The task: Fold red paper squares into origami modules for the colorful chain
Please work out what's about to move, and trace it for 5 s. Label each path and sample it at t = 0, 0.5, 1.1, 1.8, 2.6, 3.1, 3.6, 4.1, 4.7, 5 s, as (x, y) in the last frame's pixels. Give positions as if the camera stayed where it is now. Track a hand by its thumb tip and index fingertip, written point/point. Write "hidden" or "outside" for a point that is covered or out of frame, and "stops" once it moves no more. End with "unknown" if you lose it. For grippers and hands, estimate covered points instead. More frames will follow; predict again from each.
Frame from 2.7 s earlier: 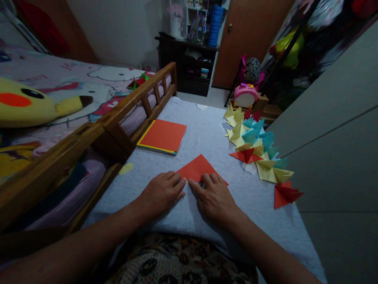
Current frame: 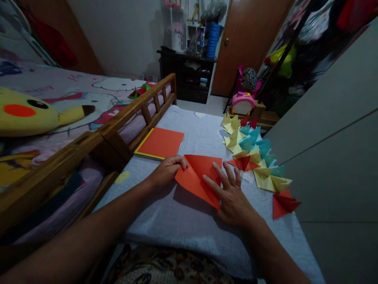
red origami paper sheet: (199, 178) (200, 184) (198, 187) (198, 185) (197, 182) (196, 182) (200, 181) stops
left hand: (184, 169)/(184, 170) (183, 176)/(190, 178) (187, 192)/(189, 190) (182, 186)/(188, 188) (187, 182)/(186, 186) (187, 183)/(190, 183) (196, 194)/(202, 185) (197, 193)/(201, 183) (196, 192)/(200, 181) (198, 190)/(199, 181)
right hand: (214, 202)/(203, 178) (209, 195)/(203, 194) (207, 196)/(200, 196) (207, 199)/(202, 200) (209, 183)/(208, 181) (210, 184)/(204, 184) (209, 183)/(204, 183) (208, 189)/(203, 186) stops

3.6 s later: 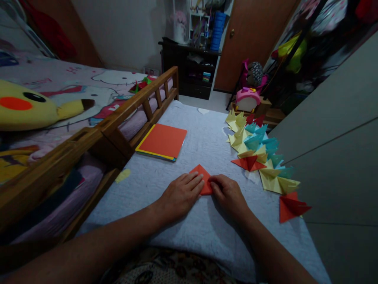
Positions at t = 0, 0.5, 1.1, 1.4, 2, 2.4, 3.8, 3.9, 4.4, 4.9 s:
left hand: (199, 194)/(205, 185) (200, 193)/(204, 182) (200, 192)/(204, 180) (202, 190)/(202, 180) (201, 186)/(201, 178) stops

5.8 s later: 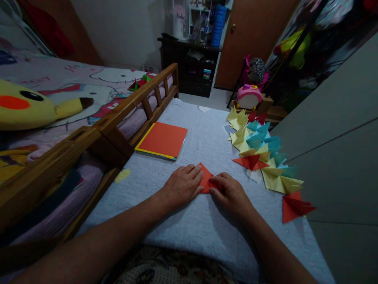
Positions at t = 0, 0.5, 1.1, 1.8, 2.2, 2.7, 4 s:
left hand: (203, 186)/(203, 177) (203, 188)/(203, 175) (200, 187)/(203, 175) (180, 185)/(191, 173) (164, 183)/(175, 169) (177, 201)/(182, 195) (175, 194)/(174, 180)
right hand: (212, 188)/(207, 184) (221, 187)/(214, 187) (208, 205)/(198, 198) (193, 214)/(192, 193) (191, 214)/(189, 193) (191, 214)/(190, 192) (227, 199)/(224, 187)

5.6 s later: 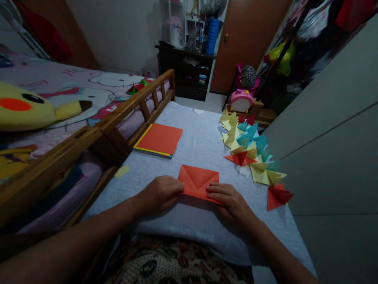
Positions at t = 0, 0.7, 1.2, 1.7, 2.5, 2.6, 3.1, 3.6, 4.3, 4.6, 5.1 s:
left hand: (180, 191)/(181, 193) (183, 176)/(183, 162) (185, 179)/(186, 177) (186, 185)/(191, 179) (186, 183)/(191, 176) (186, 183)/(191, 176) (186, 183)/(192, 176) (186, 184)/(192, 177) (187, 183)/(192, 176) (187, 183)/(191, 176) (185, 186)/(191, 178)
right hand: (215, 203)/(205, 199) (215, 182)/(219, 171) (215, 185)/(211, 185) stops

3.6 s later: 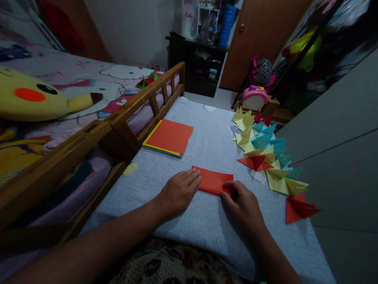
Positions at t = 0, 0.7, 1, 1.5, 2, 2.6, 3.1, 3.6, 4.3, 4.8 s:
left hand: (196, 187)/(202, 179) (197, 186)/(202, 178) (197, 186)/(201, 178) (194, 188)/(202, 181) (198, 197)/(204, 183) (198, 197)/(203, 182) (197, 201)/(203, 183) (185, 198)/(197, 189) (188, 203)/(195, 190) (186, 199)/(192, 191)
right hand: (225, 192)/(223, 188) (224, 192)/(223, 187) (224, 191)/(223, 187) (225, 191)/(221, 190) (227, 190)/(224, 188) (227, 190)/(224, 190) (214, 199)/(207, 191) (211, 202)/(203, 192) (207, 200)/(196, 188) (237, 212)/(222, 199)

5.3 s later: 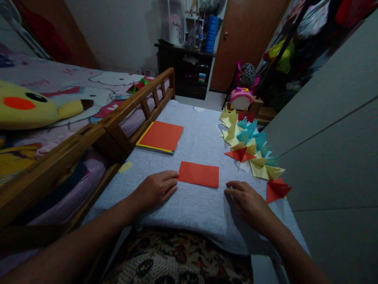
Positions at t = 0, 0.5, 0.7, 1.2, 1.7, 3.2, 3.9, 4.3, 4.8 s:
red origami paper sheet: (198, 174) (203, 175) (203, 177) (207, 172) (204, 177) (199, 172) stops
left hand: (175, 186)/(180, 185) (189, 180)/(200, 162) (193, 179)/(204, 159) (193, 174)/(197, 177) (193, 174)/(198, 176) (184, 175)/(188, 171) (188, 177)/(193, 175) (190, 178)/(192, 174) (190, 178)/(192, 172)
right hand: (235, 196)/(222, 193) (216, 172)/(214, 168) (214, 173)/(213, 169) (225, 169)/(220, 163) (221, 174)/(209, 160) (214, 173)/(218, 163) (213, 172)/(214, 174) stops

